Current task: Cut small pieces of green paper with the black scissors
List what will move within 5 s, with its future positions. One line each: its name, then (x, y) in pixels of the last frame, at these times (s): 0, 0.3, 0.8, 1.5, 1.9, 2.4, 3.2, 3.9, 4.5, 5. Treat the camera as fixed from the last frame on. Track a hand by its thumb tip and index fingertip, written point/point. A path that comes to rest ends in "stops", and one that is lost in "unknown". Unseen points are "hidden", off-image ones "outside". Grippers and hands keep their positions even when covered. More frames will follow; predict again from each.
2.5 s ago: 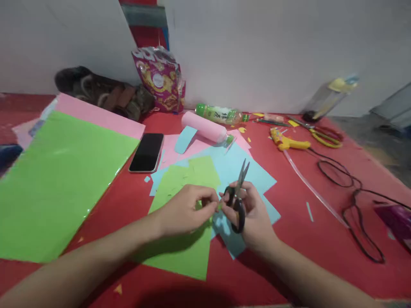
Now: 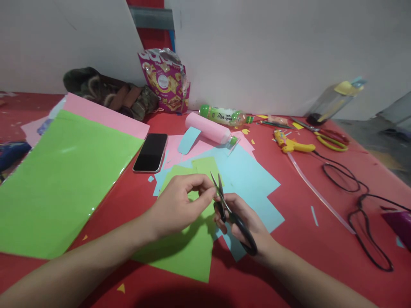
black scissors: (228, 211) (227, 211) (227, 212) (224, 214) (223, 212) (235, 205) (240, 204) (234, 208) (228, 214) (227, 214)
small green paper piece: (216, 190) (216, 190) (214, 191) (209, 192) (208, 192) (215, 210) (220, 214) (221, 199) (216, 196) (216, 195)
left hand: (213, 190)/(211, 200) (213, 190)/(211, 200) (211, 190)/(208, 201) (206, 192)/(202, 203) (205, 192)/(198, 202) (208, 209)/(204, 220) (215, 222)/(216, 226) (218, 198)/(218, 208) (214, 194)/(214, 204) (214, 194)/(213, 205)
right hand: (233, 228)/(219, 203) (231, 228)/(219, 205) (229, 229)/(217, 206) (223, 231)/(216, 209) (224, 228)/(218, 207) (223, 219)/(229, 197) (221, 212)/(234, 194) (223, 217)/(227, 200) (221, 233)/(223, 211) (220, 230)/(222, 212)

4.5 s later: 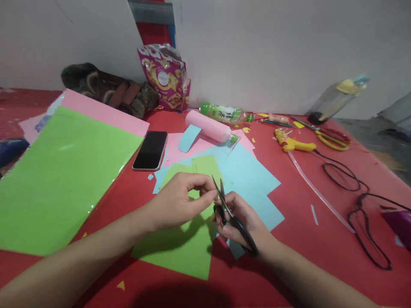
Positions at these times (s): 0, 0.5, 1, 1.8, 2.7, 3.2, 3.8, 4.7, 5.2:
black scissors: (229, 213) (228, 213) (227, 213) (225, 215) (233, 209) (240, 201) (242, 199) (246, 197) (229, 211)
small green paper piece: (217, 194) (217, 194) (216, 194) (212, 195) (215, 220) (220, 210) (225, 205) (226, 202) (217, 190)
left hand: (214, 193)/(214, 202) (214, 193)/(213, 203) (213, 193)/(213, 202) (207, 195)/(205, 206) (210, 219)/(206, 231) (213, 210)/(217, 220) (220, 209)/(218, 220) (224, 203)/(223, 214) (214, 190)/(213, 201)
right hand: (221, 231)/(223, 210) (221, 229)/(223, 211) (221, 229)/(222, 211) (217, 234)/(221, 213) (214, 221)/(225, 202) (222, 208)/(233, 191) (224, 203)/(236, 189) (229, 202)/(240, 189) (225, 226)/(221, 206)

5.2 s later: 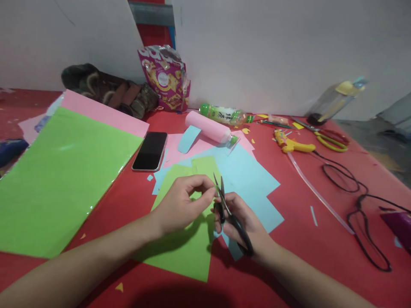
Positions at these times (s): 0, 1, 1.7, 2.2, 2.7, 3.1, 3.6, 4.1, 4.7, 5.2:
black scissors: (228, 212) (228, 212) (227, 212) (227, 213) (227, 213) (238, 202) (233, 205) (234, 202) (240, 193) (239, 193)
small green paper piece: (216, 191) (217, 193) (217, 193) (216, 194) (215, 195) (218, 210) (216, 213) (219, 209) (223, 203) (224, 203)
left hand: (213, 191)/(212, 202) (213, 192)/(214, 203) (214, 193)/(214, 205) (212, 193)/(210, 203) (210, 193)/(209, 202) (211, 212)/(209, 223) (210, 215)/(210, 226) (222, 209)/(216, 212) (221, 202)/(218, 209) (221, 200)/(218, 207)
right hand: (225, 227)/(220, 207) (221, 225)/(220, 207) (220, 227)/(221, 207) (221, 227)/(221, 209) (221, 228)/(219, 208) (222, 211)/(231, 194) (215, 216)/(229, 197) (220, 209)/(231, 192) (226, 202)/(236, 185) (226, 202)/(236, 183)

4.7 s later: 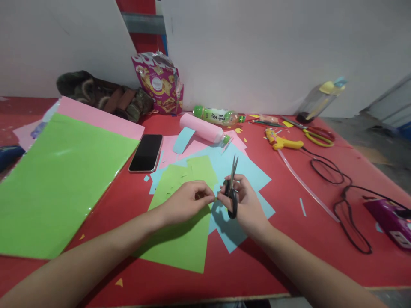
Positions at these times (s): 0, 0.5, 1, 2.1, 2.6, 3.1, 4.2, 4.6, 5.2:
small green paper piece: (216, 198) (217, 198) (226, 189) (222, 196) (223, 194) stops
small green paper piece: hidden hidden hidden (201, 181) (205, 182) (217, 189) (220, 190) stops
left hand: (214, 197)/(212, 204) (214, 195)/(212, 202) (213, 195)/(210, 201) (204, 184)/(208, 179) (202, 183)/(206, 184) (218, 189)/(216, 191) (222, 194)/(225, 186) (223, 194)/(225, 188) (218, 197)/(224, 183)
right hand: (218, 196)/(228, 180) (219, 196)/(228, 179) (228, 187)/(231, 173) (226, 193)/(226, 179) stops

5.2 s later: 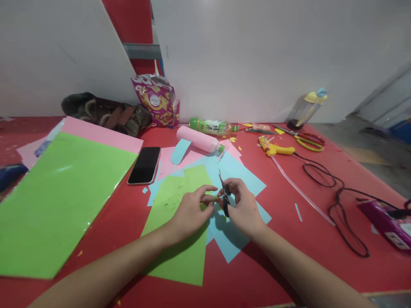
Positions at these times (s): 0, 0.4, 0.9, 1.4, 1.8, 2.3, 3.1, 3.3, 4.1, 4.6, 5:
black scissors: (225, 192) (226, 192) (228, 190) (229, 188) (229, 189) (228, 190) (220, 200) (221, 199) (214, 205) stops
small green paper piece: (216, 199) (215, 200) (224, 213) stops
small green paper piece: (215, 199) (214, 200) (215, 201) (215, 195) (215, 196) (215, 199) (213, 207) (212, 206) (202, 181) stops
left hand: (213, 205)/(219, 191) (215, 205)/(218, 192) (216, 200)/(215, 204) (214, 196)/(212, 201) (215, 195)/(213, 201) (216, 198)/(213, 205) (207, 210)/(207, 217) (206, 209)/(205, 216) (200, 184)/(198, 191) stops
right hand: (222, 200)/(223, 186) (222, 201)/(222, 186) (216, 199)/(224, 183) (216, 197)/(226, 182) (217, 196)/(226, 182) (214, 199)/(225, 183) (214, 207)/(216, 192) (213, 207)/(216, 191) (212, 216)/(207, 199) (212, 211)/(208, 199) (210, 212)/(208, 201)

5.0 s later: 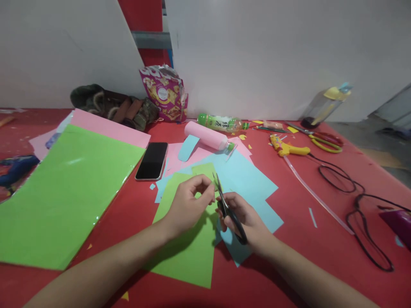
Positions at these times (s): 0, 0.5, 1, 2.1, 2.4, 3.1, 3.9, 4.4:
black scissors: (225, 207) (226, 207) (224, 207) (233, 209) (234, 205) (242, 197) (227, 207) (226, 208)
small green paper piece: (215, 186) (215, 186) (213, 185) (215, 227) (218, 220) (225, 200) (217, 189) (217, 191)
left hand: (213, 186)/(211, 196) (213, 186)/(210, 194) (210, 186)/(207, 195) (206, 225)/(208, 232) (212, 218)/(211, 226) (223, 201)/(219, 212) (216, 189)/(213, 203) (217, 192)/(213, 204)
right hand: (224, 217)/(220, 203) (223, 218)/(221, 204) (222, 221)/(220, 205) (217, 227)/(225, 204) (218, 219)/(228, 199) (226, 204)/(237, 189) (219, 218)/(219, 201) (218, 218)/(219, 203)

